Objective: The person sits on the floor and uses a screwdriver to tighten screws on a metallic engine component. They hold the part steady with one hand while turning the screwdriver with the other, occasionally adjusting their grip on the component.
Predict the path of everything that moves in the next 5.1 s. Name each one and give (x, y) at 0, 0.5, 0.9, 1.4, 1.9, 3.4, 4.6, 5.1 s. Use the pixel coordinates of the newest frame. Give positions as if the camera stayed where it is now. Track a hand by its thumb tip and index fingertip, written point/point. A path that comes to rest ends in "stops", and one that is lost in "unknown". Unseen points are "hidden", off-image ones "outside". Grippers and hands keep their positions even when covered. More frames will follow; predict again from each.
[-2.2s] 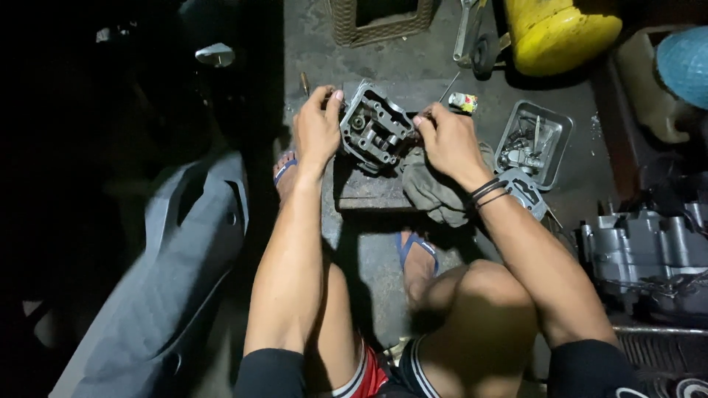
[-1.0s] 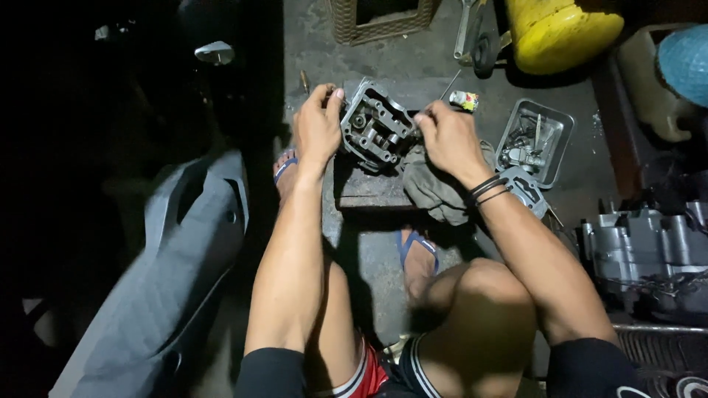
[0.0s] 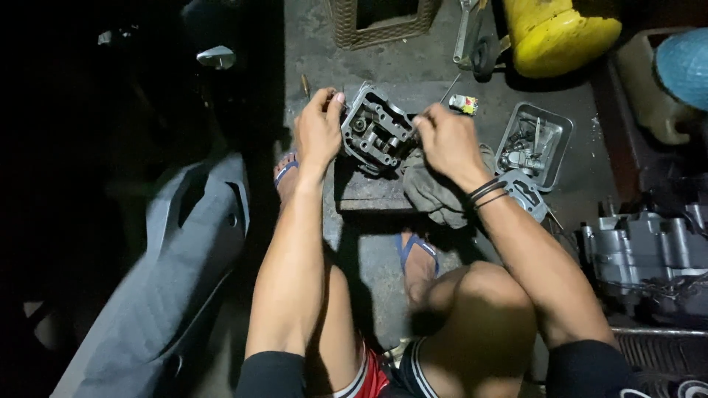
right hand: (417, 127)/(420, 129) (426, 115)/(430, 117) (414, 128)/(423, 131) (420, 120)/(427, 125) (425, 114)/(431, 119) (417, 125)/(424, 130) (414, 124)/(421, 131) (418, 116)/(428, 124)

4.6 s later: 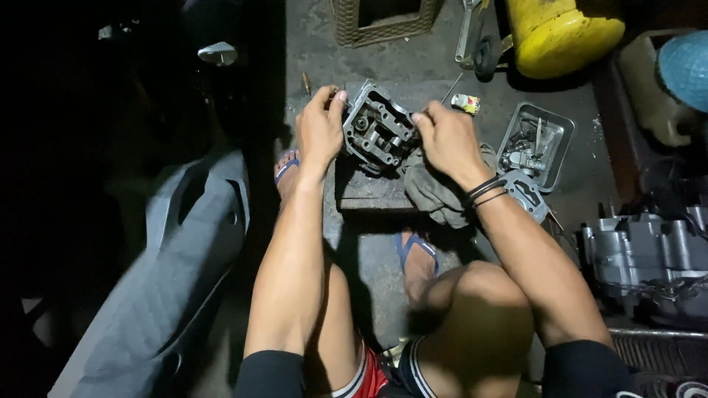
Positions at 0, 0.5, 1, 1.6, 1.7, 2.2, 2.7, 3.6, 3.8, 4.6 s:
metal engine cylinder head: (378, 130) (379, 133) (378, 131) (378, 129) (379, 131) (378, 131) (377, 131) (379, 130) (378, 129) (366, 123)
small metal screwdriver tool: (419, 118) (426, 115) (428, 112) (424, 118) (423, 119) hidden hidden (423, 118) (420, 118) (478, 98)
left hand: (343, 93)/(343, 92) (343, 95)/(342, 92) (341, 94)/(341, 91) (343, 94)/(343, 92) (343, 94)/(343, 92) (342, 93)/(342, 90) (344, 93)/(343, 92) (343, 93)/(341, 90) (343, 94)/(342, 92) (322, 95)/(328, 99)
right hand: (416, 123)/(423, 130) (421, 115)/(430, 123) (424, 111)/(432, 119) (415, 122)/(425, 129) (421, 115)/(433, 125) (415, 120)/(427, 128) (415, 122)/(426, 128) (421, 115)/(430, 122) (420, 117)/(427, 127) (492, 88)/(482, 95)

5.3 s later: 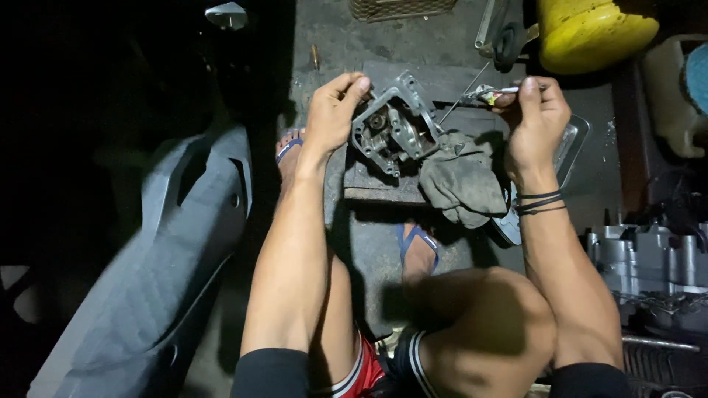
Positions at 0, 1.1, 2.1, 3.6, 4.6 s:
metal engine cylinder head: (394, 125) (375, 120) stops
small metal screwdriver tool: (501, 92) (444, 115) (426, 111) (418, 115) (428, 111)
left hand: (366, 82)/(372, 85) (333, 79)/(339, 98) (336, 78)/(345, 86) (332, 79)/(337, 86) (333, 78)/(338, 86)
right hand: (528, 79)/(519, 86) (449, 110)/(449, 113) (416, 111)/(426, 122) (423, 110)/(429, 114) (436, 105)/(438, 112)

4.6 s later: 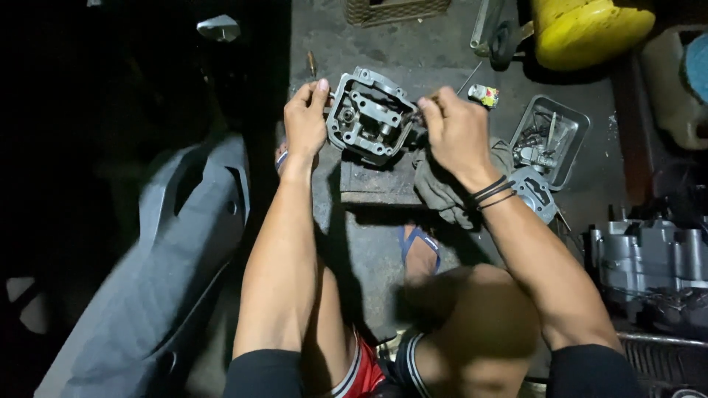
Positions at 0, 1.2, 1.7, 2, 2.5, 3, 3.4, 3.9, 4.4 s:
small metal screwdriver tool: (419, 111) (422, 110) (418, 113) (418, 114) (418, 115) (414, 129) (421, 124) (420, 133) (420, 141)
left hand: (326, 82)/(331, 90) (331, 82)/(336, 88) (329, 80)/(335, 86) (329, 78)/(335, 85) (328, 80)/(334, 86) (327, 81)/(334, 88) (334, 80)/(340, 86) (338, 79)/(343, 86) (341, 75)/(346, 91)
right hand: (427, 105)/(429, 112) (430, 101)/(433, 109) (418, 106)/(424, 115) (418, 112)/(427, 118) (423, 109)/(428, 119) (418, 137)/(420, 131) (414, 127)/(418, 123) (419, 124)/(422, 123) (405, 141)/(414, 141)

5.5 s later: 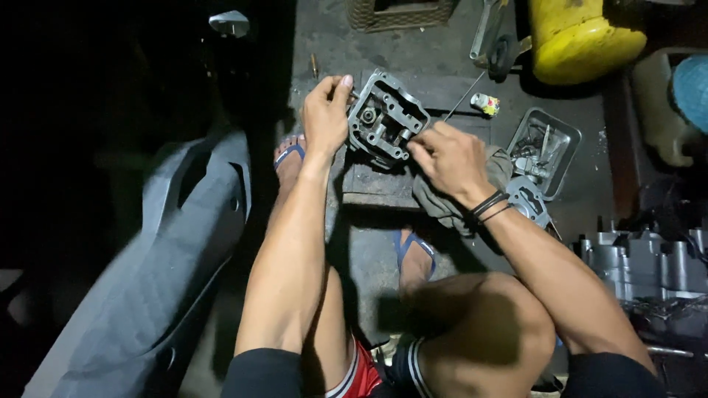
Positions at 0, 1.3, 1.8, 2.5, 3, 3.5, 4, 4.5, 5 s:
small metal screwdriver tool: (421, 145) (426, 145) (437, 136) (426, 143) (423, 152) hidden hidden hidden hidden
right hand: (410, 144)/(421, 147) (418, 142)/(429, 150) (432, 131)/(432, 137) (419, 140)/(430, 151) (408, 151)/(422, 156) (426, 137)/(438, 156) (426, 140)/(435, 143) (426, 147)/(433, 150) (423, 147)/(437, 155)

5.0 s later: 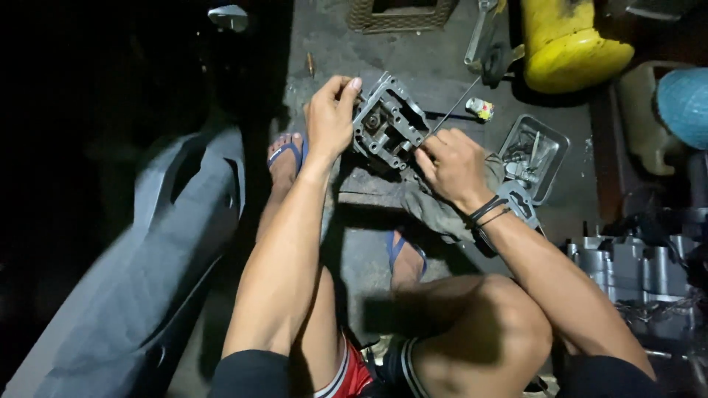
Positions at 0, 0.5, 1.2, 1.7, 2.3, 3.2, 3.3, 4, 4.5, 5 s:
metal engine cylinder head: (388, 126) (389, 123) (388, 122) (386, 122) (387, 122) (373, 121) (369, 120) (364, 120) (373, 122) (377, 125)
small metal screwdriver tool: hidden hidden hidden hidden hidden (451, 119) (454, 117) (433, 119) (441, 122) (439, 115)
left hand: (356, 80)/(359, 94) (354, 79)/(354, 96) (353, 80)/(355, 94) (350, 80)/(354, 91) (351, 82)/(355, 88) (324, 87)/(332, 95) (319, 90)/(327, 100) (321, 100)/(327, 112) (328, 102)/(332, 110) (333, 99)/(337, 110)
right hand: (419, 149)/(433, 158) (411, 154)/(417, 157) (417, 142)/(430, 161) (426, 135)/(434, 153) (411, 150)/(417, 153) (462, 121)/(459, 119) (466, 120)/(464, 119) (440, 121)/(440, 115) (451, 125)/(451, 118) (450, 119)/(451, 112)

